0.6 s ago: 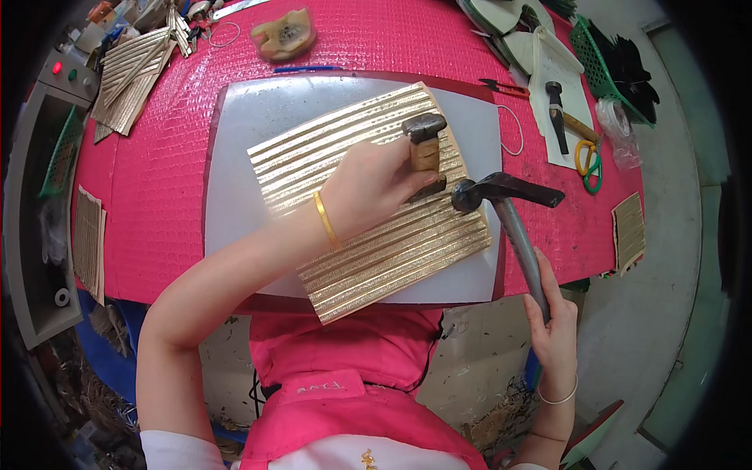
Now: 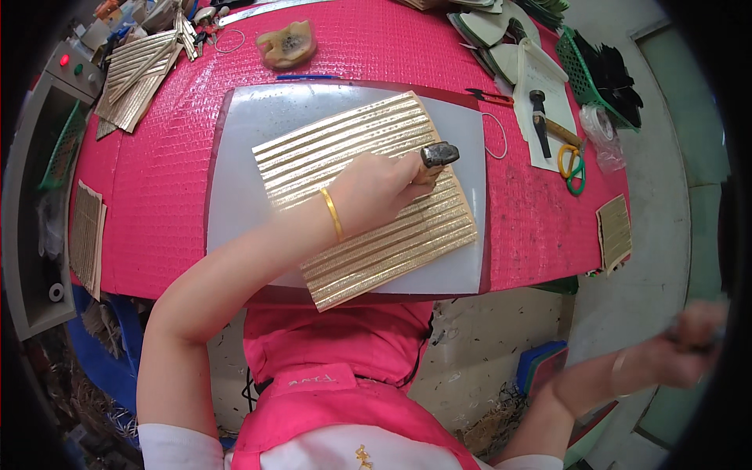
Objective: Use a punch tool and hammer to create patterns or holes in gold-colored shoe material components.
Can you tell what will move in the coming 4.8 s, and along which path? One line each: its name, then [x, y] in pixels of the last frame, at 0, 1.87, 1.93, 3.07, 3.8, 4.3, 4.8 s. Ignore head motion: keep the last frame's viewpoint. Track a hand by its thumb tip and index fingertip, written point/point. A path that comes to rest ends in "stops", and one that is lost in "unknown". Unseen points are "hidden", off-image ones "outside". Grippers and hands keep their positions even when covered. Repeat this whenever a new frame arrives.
black hammer with gray handle: [696, 334] [555, 212] [510, 223] hidden [504, 238] [505, 240] [550, 212]
metal punch tool with tan-wrapped grip: [431, 166] [446, 183] [445, 191] [446, 192] [436, 192] [442, 197] [444, 202]
left hand: [426, 192]/[413, 177] [435, 211]/[421, 194] [435, 212]/[422, 194] [439, 216]/[425, 202] [440, 214]/[419, 201] [441, 220]/[418, 210] [443, 222]/[429, 210]
right hand: [704, 337]/[683, 330] [559, 308]/[573, 251] [537, 310]/[544, 260] [697, 366]/[689, 360] [524, 308]/[533, 266] [529, 310]/[538, 269] [606, 351]/[612, 308]

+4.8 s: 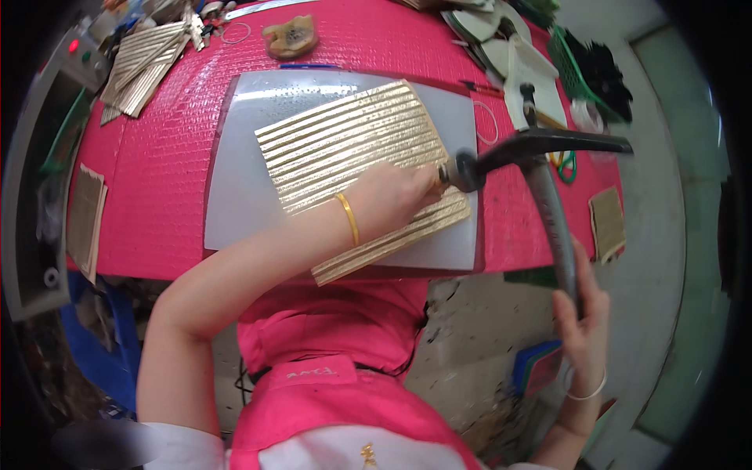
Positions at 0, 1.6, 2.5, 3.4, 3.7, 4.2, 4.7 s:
black hammer with gray handle: [542, 188] [542, 208] [503, 234] [518, 242] [507, 239] [510, 239] [671, 382]
metal punch tool with tan-wrapped grip: [439, 181] [447, 199] [440, 191] [463, 217] [441, 190] [448, 204] [473, 219]
left hand: [439, 200]/[425, 189] [444, 213]/[431, 203] [444, 214]/[419, 208] [450, 230]/[439, 217] [443, 211]/[430, 196] [447, 225]/[423, 217] [455, 236]/[442, 225]
right hand: [608, 324]/[611, 280] [589, 325]/[599, 296] [521, 305]/[530, 261] [544, 320]/[556, 275] [524, 311]/[535, 269] [524, 309]/[537, 267] [630, 377]/[635, 344]

